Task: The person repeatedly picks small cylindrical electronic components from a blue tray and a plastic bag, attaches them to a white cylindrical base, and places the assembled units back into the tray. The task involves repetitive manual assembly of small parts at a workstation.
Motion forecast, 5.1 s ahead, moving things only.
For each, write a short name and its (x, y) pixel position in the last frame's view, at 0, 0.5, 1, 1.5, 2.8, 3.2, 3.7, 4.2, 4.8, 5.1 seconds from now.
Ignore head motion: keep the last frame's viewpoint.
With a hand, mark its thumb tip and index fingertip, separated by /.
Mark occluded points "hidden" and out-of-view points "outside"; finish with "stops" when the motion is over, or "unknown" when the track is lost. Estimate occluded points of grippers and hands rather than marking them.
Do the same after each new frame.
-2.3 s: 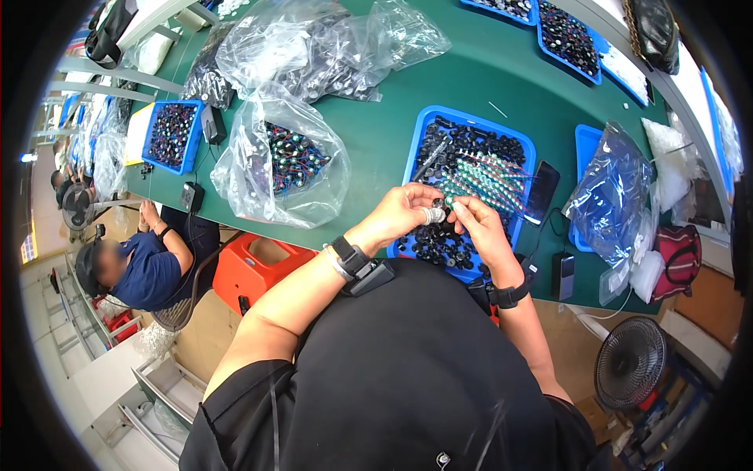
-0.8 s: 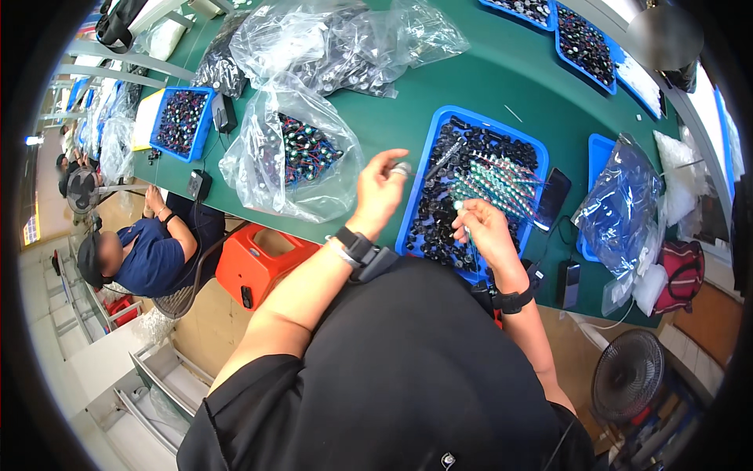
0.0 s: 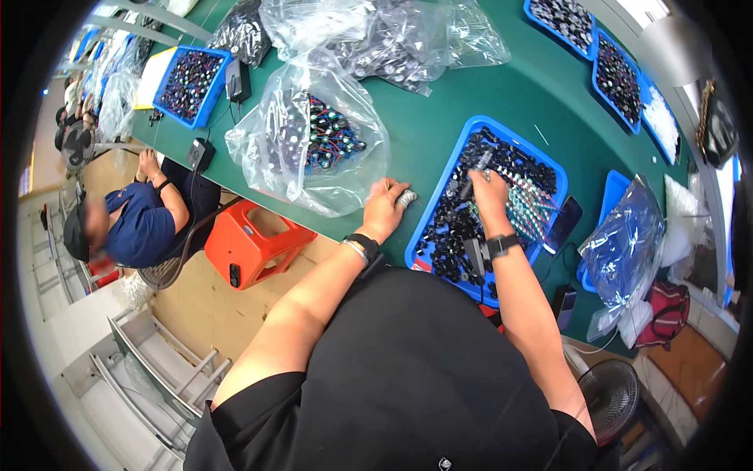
black marker pen: (476, 172) (422, 198) (416, 200) (402, 196) (471, 178) stops
strip of small green wired circuit boards: (485, 175) (435, 212) (427, 213) hidden (464, 217) (465, 214) (507, 225) (491, 226) (477, 218) (472, 221)
small black round cap: (407, 191) (409, 193) (410, 192) hidden (440, 220) (434, 210) hidden hidden hidden hidden
small black round cap: hidden hidden hidden hidden hidden hidden hidden (453, 210) (471, 217) (467, 219)
left hand: (405, 198)/(407, 186) (402, 203)/(406, 184) (404, 201)/(408, 187) (406, 200)/(408, 188) (436, 230)/(443, 213) (430, 219)/(433, 200) (425, 208)/(429, 191) (451, 219)/(454, 208) (461, 226)/(474, 209) (458, 227)/(469, 210)
right hand: (471, 173)/(475, 181) (428, 213)/(433, 201) (427, 214)/(428, 201) (411, 208)/(412, 205) (446, 219)/(442, 217) (452, 213)/(446, 212) (502, 225)/(496, 217) (494, 228)/(485, 220) (479, 223)/(476, 223) (474, 223)/(471, 225)

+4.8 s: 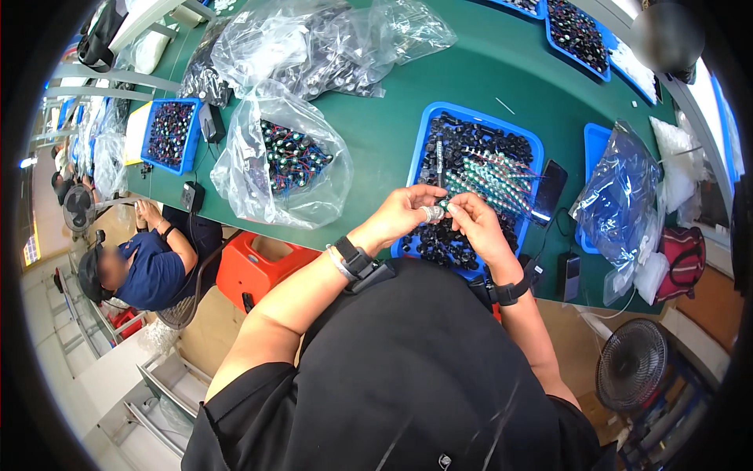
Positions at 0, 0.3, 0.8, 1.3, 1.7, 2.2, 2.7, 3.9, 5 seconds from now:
strip of small green wired circuit boards: (449, 203) (446, 207) (441, 212) (457, 200) (465, 202) (466, 216) (463, 218) (449, 209) (445, 214)
small black round cap: (442, 204) (440, 206) (435, 208) (386, 188) (362, 189) hidden hidden hidden hidden
left hand: (433, 214)/(445, 195) (431, 215)/(441, 197) (432, 205)/(433, 200) (384, 188)/(384, 183) (361, 189)/(361, 182) (372, 186)/(374, 167) (420, 215)/(429, 204) (432, 221)/(447, 200) (433, 216)/(438, 201)
right hand: (452, 207)/(450, 208) (448, 208)/(446, 211) (441, 213)/(437, 215) (456, 201)/(454, 199) (464, 202)/(462, 201) (466, 217)/(465, 218) (463, 219)/(461, 220) (455, 211)/(450, 209) (444, 214)/(444, 215)

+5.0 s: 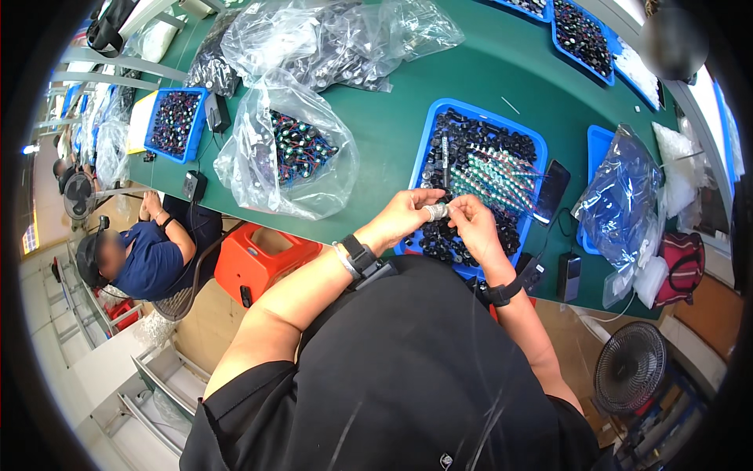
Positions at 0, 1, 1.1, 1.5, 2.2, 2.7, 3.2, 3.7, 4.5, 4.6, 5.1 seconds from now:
small black round cap: (445, 205) (278, 146) hidden hidden hidden hidden hidden hidden hidden hidden hidden
small black round cap: hidden hidden hidden hidden (447, 199) (450, 204) (452, 205) (448, 204) (440, 209) (434, 197) (387, 197)
left hand: (437, 210)/(442, 196) (278, 149)/(275, 143) (273, 150)/(263, 139) (409, 212)/(417, 202) (445, 202)/(445, 191) (444, 215)/(448, 193) (448, 214)/(447, 198) (450, 213)/(445, 195) (434, 211)/(437, 204) (426, 196)/(426, 190) (387, 201)/(386, 195)
right hand: (448, 208)/(448, 210) (466, 214)/(462, 212) (466, 214)/(462, 211) (464, 215)/(460, 212) (464, 206)/(459, 199) (461, 206)/(456, 200) (462, 206)/(461, 204) (458, 207)/(458, 204) (448, 218)/(443, 213) (447, 215)/(443, 211) (452, 194)/(459, 186)

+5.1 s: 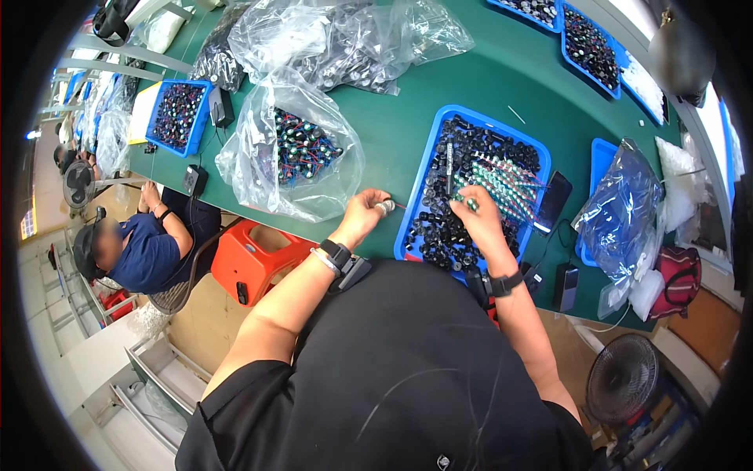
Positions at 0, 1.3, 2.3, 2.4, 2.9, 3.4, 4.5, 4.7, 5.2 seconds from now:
black marker pen: (449, 168) (398, 200) (458, 170) stops
small black round cap: (389, 201) (392, 196) (401, 199) (405, 202) (392, 212) (381, 215) hidden hidden hidden
left hand: (390, 205)/(389, 199) (389, 206)/(391, 191) (402, 210)/(402, 192) (404, 214)/(406, 194) (389, 224)/(393, 205) (379, 223)/(378, 204) (413, 215)/(417, 201) (413, 220)/(424, 207) (414, 217)/(421, 208)
right hand: (455, 201)/(462, 194) (409, 210)/(409, 200) (434, 189)/(432, 185) (416, 198)/(410, 198) (396, 213)/(392, 211) (391, 213)/(389, 214) (477, 220)/(467, 213) (472, 235)/(469, 227) (448, 255)/(451, 250)

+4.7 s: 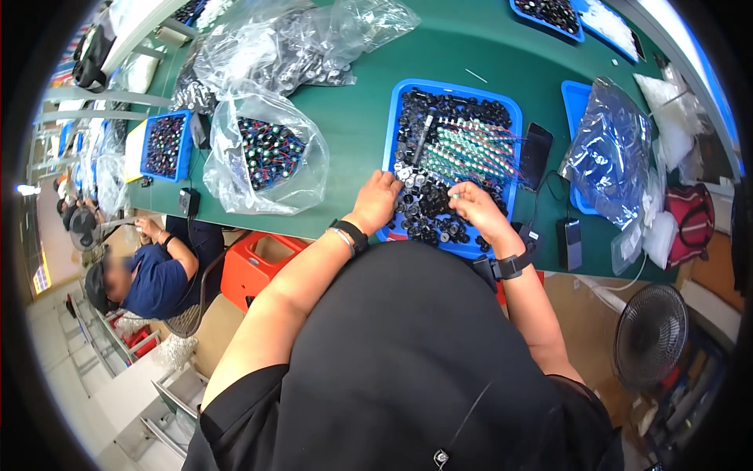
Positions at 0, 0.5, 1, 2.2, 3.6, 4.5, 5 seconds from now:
strip of small green wired circuit boards: hidden hidden (444, 224) (457, 208) (446, 180) (450, 181) (440, 189)
small black round cap: hidden hidden (396, 177) (375, 147) (420, 175) (424, 173) (423, 180)
left hand: (392, 199)/(401, 185) (394, 196)/(399, 187) (396, 185)/(396, 174) (373, 150)/(380, 144) (417, 188)/(420, 168) (419, 185)/(421, 167) (419, 188)/(419, 174)
right hand: (451, 201)/(448, 194) (435, 230)/(437, 224) (438, 225)/(441, 219) (442, 212)/(446, 213) (427, 180)/(427, 171) stops

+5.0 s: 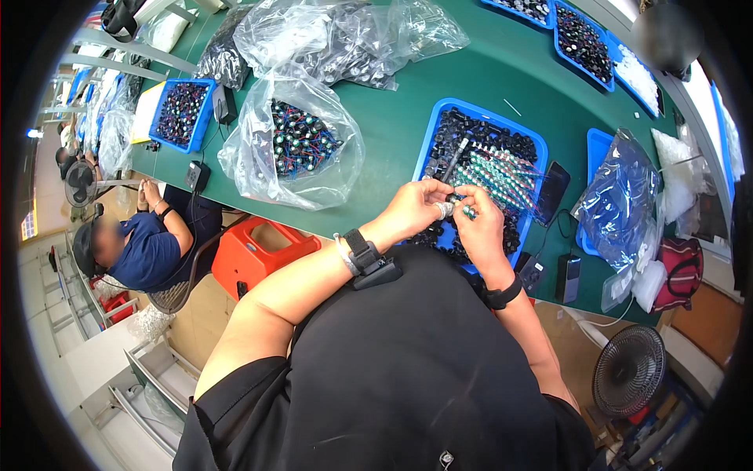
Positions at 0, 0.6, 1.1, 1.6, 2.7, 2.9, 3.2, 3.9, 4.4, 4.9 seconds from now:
strip of small green wired circuit boards: (468, 212) (477, 206) (474, 203) (478, 205) (468, 209) (468, 208) (467, 210) (451, 200) (453, 186) (450, 190)
small black round cap: (453, 200) (420, 186) (389, 176) hidden hidden hidden hidden hidden hidden hidden
small black round cap: hidden hidden hidden hidden hidden hidden hidden (444, 199) (449, 182) (445, 185)
left hand: (449, 208)/(448, 194) (422, 188)/(425, 187) (387, 175)/(390, 174) (314, 140)/(304, 122) (429, 213)/(441, 205) (425, 209)/(436, 203) (427, 211)/(438, 202) (442, 209)/(444, 190) (447, 197)/(453, 174) (441, 187)/(442, 177)
right hand: (459, 205)/(461, 191) (460, 196)/(459, 190) (460, 198)/(458, 198) (470, 203)/(467, 197) (468, 210)/(462, 202) (468, 210)/(463, 203) (467, 211)/(461, 203) (459, 205)/(454, 200) (458, 190)/(457, 183) (449, 191)/(447, 189)

